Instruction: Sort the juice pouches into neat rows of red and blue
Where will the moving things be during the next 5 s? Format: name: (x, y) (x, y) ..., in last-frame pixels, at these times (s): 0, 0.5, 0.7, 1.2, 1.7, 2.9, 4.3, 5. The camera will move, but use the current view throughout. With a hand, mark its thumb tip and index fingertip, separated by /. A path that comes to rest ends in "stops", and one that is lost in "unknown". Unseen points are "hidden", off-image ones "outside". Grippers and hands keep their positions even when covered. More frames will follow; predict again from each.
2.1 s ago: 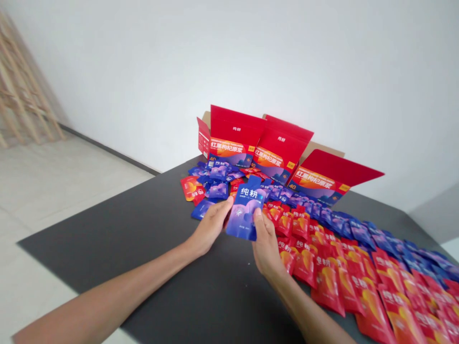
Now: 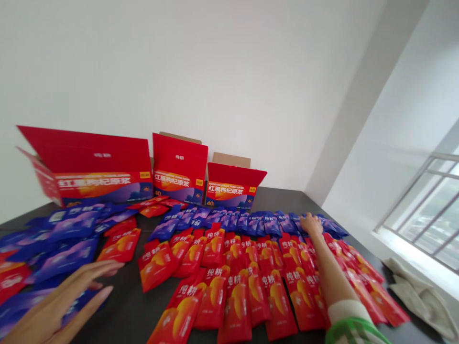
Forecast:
blue juice pouch: (68, 258) (68, 258) (68, 258) (68, 258) (68, 257) (100, 260) (91, 320) (81, 317)
right hand: (299, 221)/(303, 218) (287, 201)/(283, 204) (225, 224)/(224, 230) (104, 254)/(130, 229) (115, 242)/(134, 225) (27, 290)/(43, 271) (75, 275)/(75, 298) (37, 313)/(66, 327)

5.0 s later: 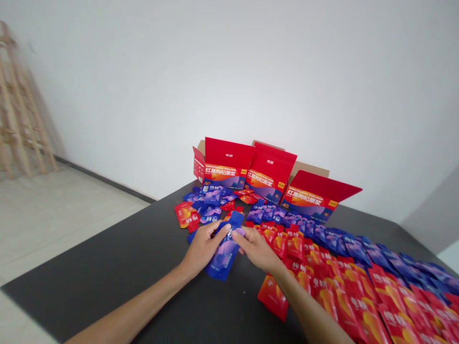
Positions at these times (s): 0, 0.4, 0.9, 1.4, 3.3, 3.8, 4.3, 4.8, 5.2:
blue juice pouch: (225, 247) (233, 243) (226, 238) (226, 236) (407, 260) hidden hidden hidden hidden
blue juice pouch: (212, 196) (212, 196) (212, 196) (212, 196) (212, 196) (212, 196) (209, 199) (209, 201) (210, 223)
left hand: (230, 227)/(227, 238) (243, 250)/(243, 243) (226, 221)/(226, 238) (225, 222)/(218, 241) (230, 233)/(231, 222) (222, 223)/(227, 213) (209, 215)/(214, 208) (204, 209)/(206, 203) (219, 212)/(220, 209)
right hand: (232, 233)/(236, 247) (242, 221)/(242, 237) (234, 228)/(231, 241) (225, 245)/(227, 256) (392, 246)/(390, 244) (260, 212)/(256, 203) (211, 207)/(216, 193) (212, 200)/(214, 195) (211, 233)/(213, 219)

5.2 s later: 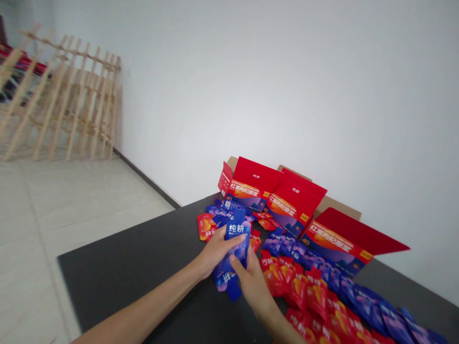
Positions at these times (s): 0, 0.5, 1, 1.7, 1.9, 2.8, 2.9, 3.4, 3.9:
blue juice pouch: (236, 244) (243, 272) (247, 285) (254, 286) (255, 289) (256, 271) (256, 274) (254, 269) (258, 270)
left hand: (245, 233)/(245, 231) (255, 252)/(251, 261) (260, 261)/(260, 258) (261, 265)/(253, 278) (263, 270)/(258, 281) (257, 258)/(254, 268) (256, 258)/(255, 267) (252, 254)/(247, 264) (260, 265)/(259, 249)
right hand: (234, 255)/(236, 239) (256, 255)/(257, 265) (263, 252)/(261, 270) (261, 254)/(260, 268) (268, 250)/(264, 274) (258, 260)/(253, 265) (257, 265)/(251, 264) (259, 256)/(252, 261) (265, 254)/(252, 264)

